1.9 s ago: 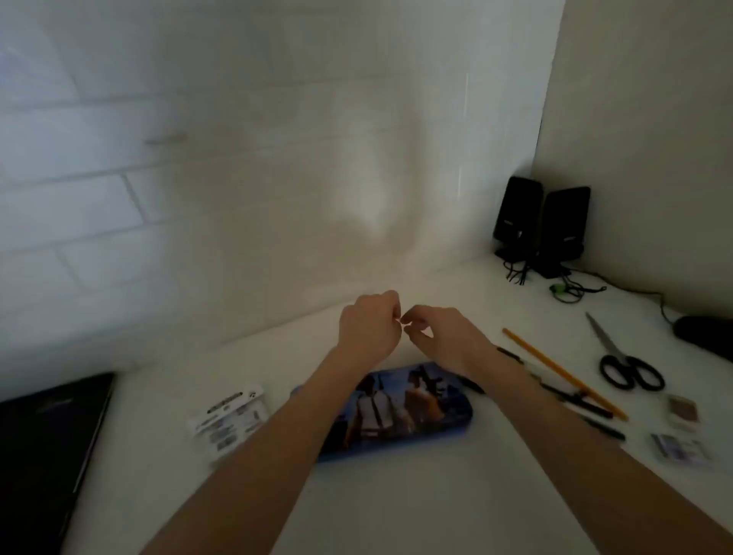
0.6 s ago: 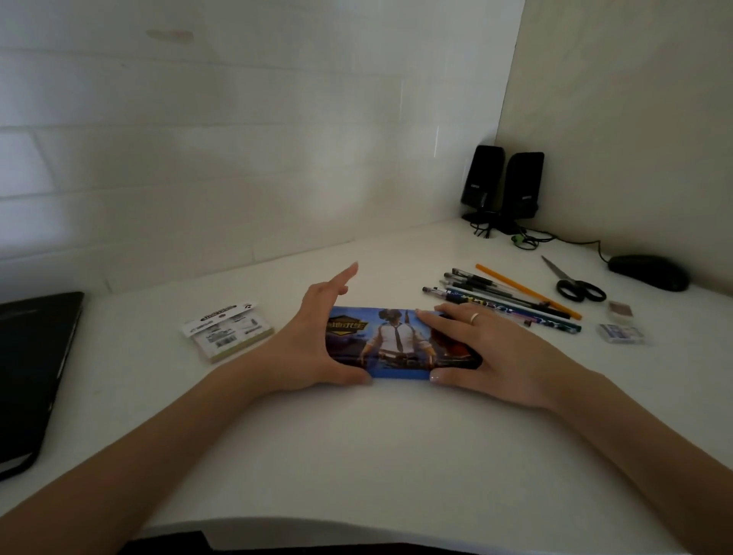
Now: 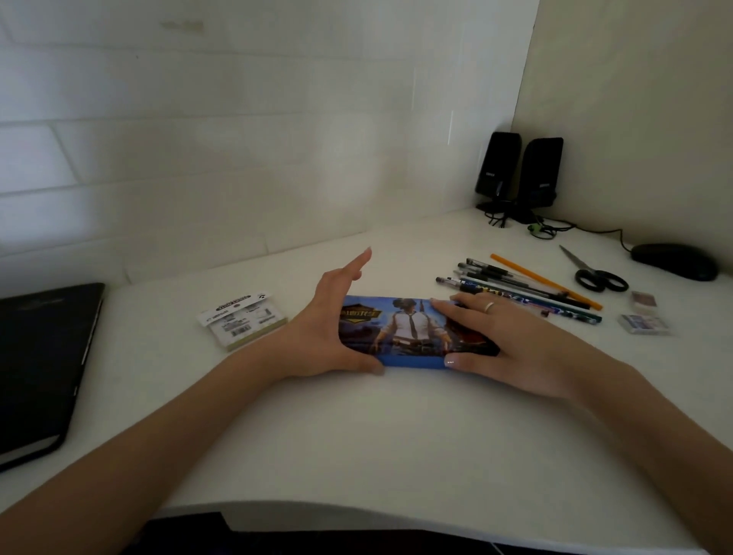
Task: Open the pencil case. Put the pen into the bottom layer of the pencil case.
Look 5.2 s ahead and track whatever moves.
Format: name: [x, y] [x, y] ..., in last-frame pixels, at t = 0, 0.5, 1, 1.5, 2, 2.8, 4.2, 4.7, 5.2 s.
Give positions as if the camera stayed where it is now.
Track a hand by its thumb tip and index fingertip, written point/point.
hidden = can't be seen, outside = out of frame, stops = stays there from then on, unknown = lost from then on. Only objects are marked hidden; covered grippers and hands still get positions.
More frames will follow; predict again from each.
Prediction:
blue hinged pencil case: [412, 332] [419, 333] [408, 309] [400, 308] [411, 297] [358, 273] [363, 269] stops
blue inner tray: hidden [413, 336] [413, 336] [398, 335] [413, 325] [408, 342] [420, 350] [407, 333] [420, 347]
blue patterned pencil: [533, 303] [533, 303] [533, 303] [533, 303] [533, 303] [533, 303] [533, 303] [526, 288] [520, 264]
left hand: [388, 365]/[371, 245] [377, 318]/[368, 266] [335, 274]/[327, 281] [337, 272]/[318, 253] [385, 370]/[375, 281] [342, 325]/[313, 249] [358, 327]/[363, 324] [345, 320]/[348, 318] [358, 322]/[362, 322]
right hand: [442, 354]/[428, 292] [454, 317]/[455, 270] [468, 301]/[467, 264] [425, 359]/[414, 355] [435, 347]/[433, 342] [436, 368]/[448, 362] [532, 281]/[528, 280] [516, 297]/[521, 295] [536, 273]/[537, 274]

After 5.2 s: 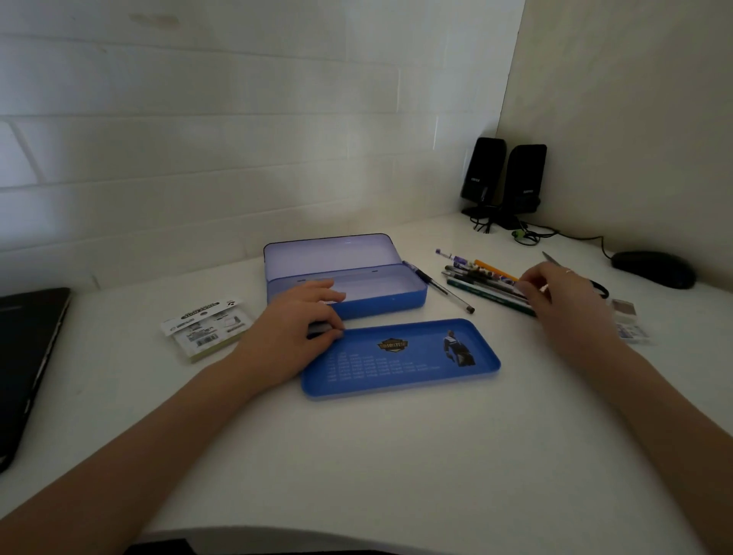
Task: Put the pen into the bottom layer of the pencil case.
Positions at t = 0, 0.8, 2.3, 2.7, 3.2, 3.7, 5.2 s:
blue inner tray: [400, 357] [409, 366] [406, 358] [406, 358] [405, 359] [420, 373] [414, 366]
blue patterned pencil: [498, 276] [399, 338] [405, 335] [407, 335] [405, 335] [405, 340] [415, 340]
white pencil: hidden [493, 290] [493, 290] [491, 290] [441, 324] [403, 347] [408, 344]
green pencil: [499, 299] [499, 299] [499, 299] [499, 299] [499, 299] [499, 299] [477, 283]
left hand: [337, 331]/[342, 330] [358, 339]/[365, 333] [342, 331]/[355, 339] [340, 331]/[354, 339] [341, 333]/[357, 319] [353, 338]/[370, 332] [358, 342]/[368, 332]
right hand: [518, 281]/[520, 282] [431, 339]/[419, 330] [514, 312]/[518, 308] [508, 296]/[517, 300] [463, 321]/[465, 320] [426, 348]/[435, 343] [499, 292]/[496, 291]

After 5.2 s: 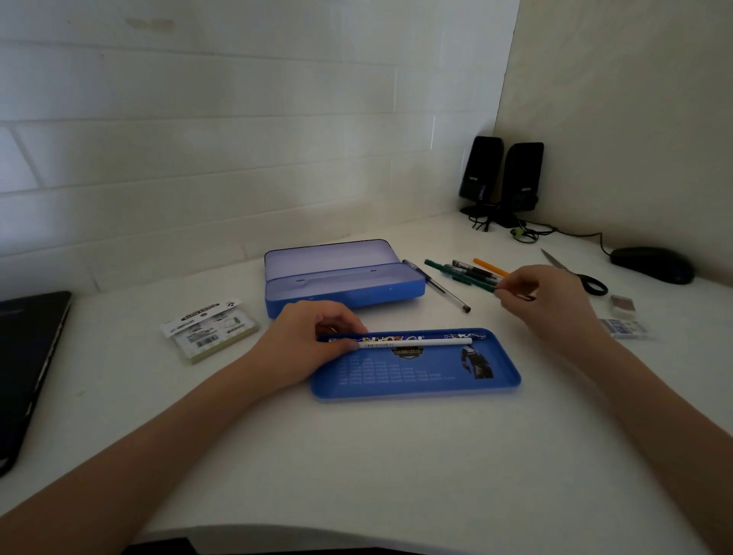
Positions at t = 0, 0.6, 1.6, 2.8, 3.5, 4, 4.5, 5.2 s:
green pencil: [475, 280] [399, 355] [409, 348] stops
orange pencil: [495, 269] [495, 269] [495, 269] [527, 288] [401, 359] [415, 353] stops
left hand: [357, 341]/[367, 331] [353, 342]/[364, 331] [361, 348]/[370, 333] [355, 347]/[369, 335] [357, 347]/[368, 331] [365, 352]/[369, 333] stops
right hand: [498, 290]/[495, 288] [431, 351]/[427, 349] [552, 288]/[541, 280] [580, 301]/[580, 306] [471, 352]/[469, 351] [452, 358]/[464, 352] [521, 285]/[527, 281] [532, 301]/[535, 306]

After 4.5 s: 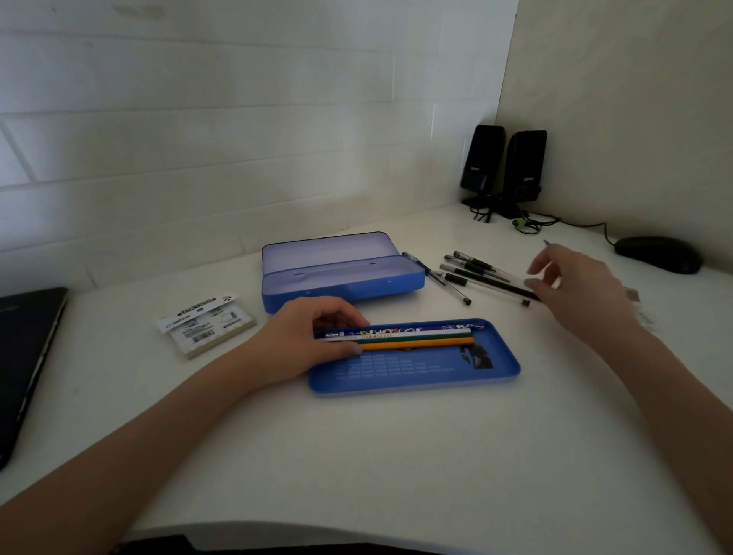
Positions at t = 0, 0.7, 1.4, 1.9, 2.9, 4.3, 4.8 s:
orange pencil: [409, 344] [409, 345] [401, 346] [396, 346] [401, 345] [388, 343] [397, 342]
black pencil: [499, 285] [501, 288] [402, 344] [398, 352] [405, 350] [392, 350] [401, 349]
clear pen with black grip: [479, 287] [479, 287] [479, 287] [479, 287] [474, 267] [375, 354] [381, 353]
left hand: [364, 347]/[367, 323] [365, 350]/[371, 327] [355, 350]/[370, 323] [362, 354]/[371, 321] [359, 350]/[372, 322] [369, 355]/[373, 322] [366, 363]/[374, 325]
right hand: [523, 277]/[529, 273] [534, 293]/[537, 298] [460, 324]/[457, 329] [424, 347]/[435, 344] [503, 280]/[499, 280] [408, 357]/[413, 351] [449, 288]/[438, 278]

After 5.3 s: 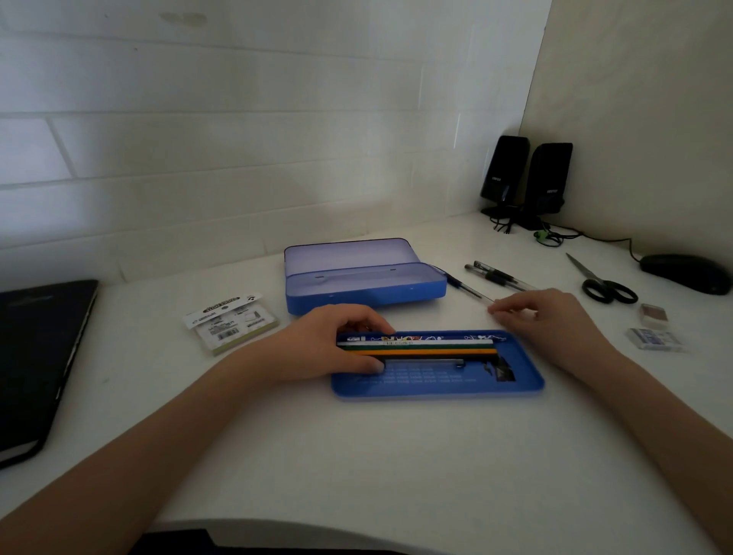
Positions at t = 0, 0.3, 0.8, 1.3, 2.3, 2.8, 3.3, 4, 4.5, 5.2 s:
green pencil: [421, 347] [422, 346] [423, 347] [419, 348] [423, 349] [425, 349] [428, 347] [425, 348] [405, 348] [419, 347]
orange pencil: [423, 351] [423, 352] [424, 352] [417, 352] [422, 354] [424, 355] [428, 353] [426, 354] [405, 353] [418, 353]
clear pen with black grip: [467, 289] [476, 291] [416, 336] [415, 361] [417, 366] [417, 375] [425, 373] [417, 379] [417, 379] [436, 374]
clear pen with black grip: [510, 278] [510, 278] [510, 278] [510, 278] [510, 278] [510, 278] [510, 278] [502, 283] [432, 352] [439, 365]
left hand: [387, 366]/[398, 332] [387, 366]/[397, 332] [384, 365]/[396, 333] [382, 376]/[404, 338] [393, 380]/[414, 347] [387, 379]/[414, 350] [389, 378]/[417, 348] [386, 360]/[401, 338] [374, 293]/[402, 307] [384, 371]/[411, 330]
right hand: [494, 309]/[486, 305] [510, 301]/[498, 297] [471, 331]/[458, 320] [467, 357]/[451, 348] [462, 370]/[452, 364] [452, 380]/[456, 378] [554, 277]/[550, 258] [532, 283]/[527, 283] [479, 338]/[466, 329] [488, 346]/[473, 343]

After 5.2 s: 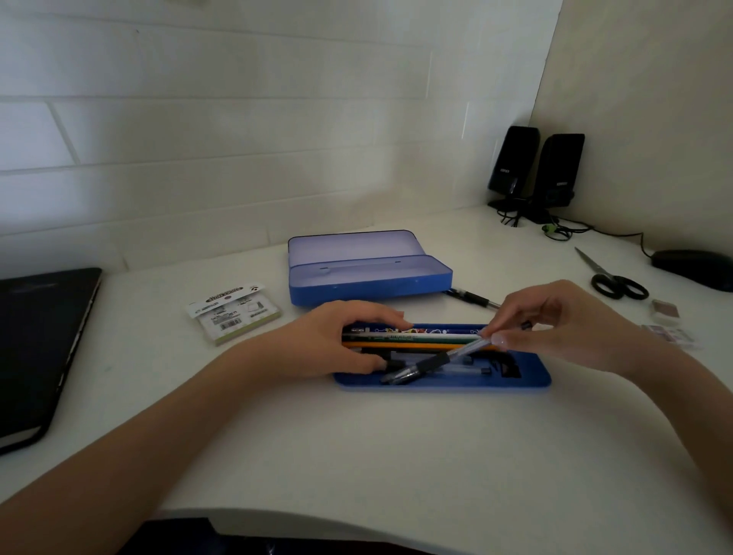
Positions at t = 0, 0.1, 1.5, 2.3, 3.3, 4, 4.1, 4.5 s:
blue hinged pencil case: [368, 268] [368, 268] [368, 268] [368, 268] [368, 268] [368, 268] [368, 265] [378, 235]
blue inner tray: [441, 358] [441, 357] [440, 357] [431, 356] [428, 353] [432, 351] [450, 349] [461, 304]
blue patterned pencil: [427, 330] [427, 329] [432, 330] [425, 327] [427, 325] [428, 325] [447, 322] [459, 287]
white pencil: [424, 335] [424, 334] [429, 336] [425, 334] [429, 331] [428, 331] [447, 328] [460, 292]
green pencil: [424, 340] [424, 339] [432, 340] [426, 339] [431, 335] [429, 335] [448, 333] [462, 294]
orange pencil: [423, 346] [423, 344] [433, 345] [427, 343] [432, 341] [432, 340] [451, 338] [466, 298]
black pencil: [417, 351] [416, 349] [434, 350] [427, 349] hidden hidden hidden hidden
clear pen with black grip: [441, 367] [440, 367] [432, 363] [425, 364] hidden hidden hidden hidden
clear pen with black grip: [448, 357] [440, 358] [433, 370] hidden [416, 349] [419, 347] [438, 344] [451, 299]
clear pen with black grip: [484, 302] [484, 302] [515, 277] [423, 377] [420, 367] [422, 373] [443, 371] [453, 313]
left hand: [387, 363]/[416, 323] [388, 360]/[414, 326] [393, 373]/[416, 348] [395, 379]/[421, 347] [391, 373]/[419, 333] [360, 287]/[361, 280] [348, 293]/[348, 267] [351, 281]/[347, 268]
right hand: [495, 340]/[479, 337] [482, 351]/[477, 348] [527, 282]/[530, 284] [452, 380]/[469, 375] [447, 376]/[465, 370] [459, 389]/[436, 305] [477, 386]/[451, 309] [479, 326]/[481, 280]

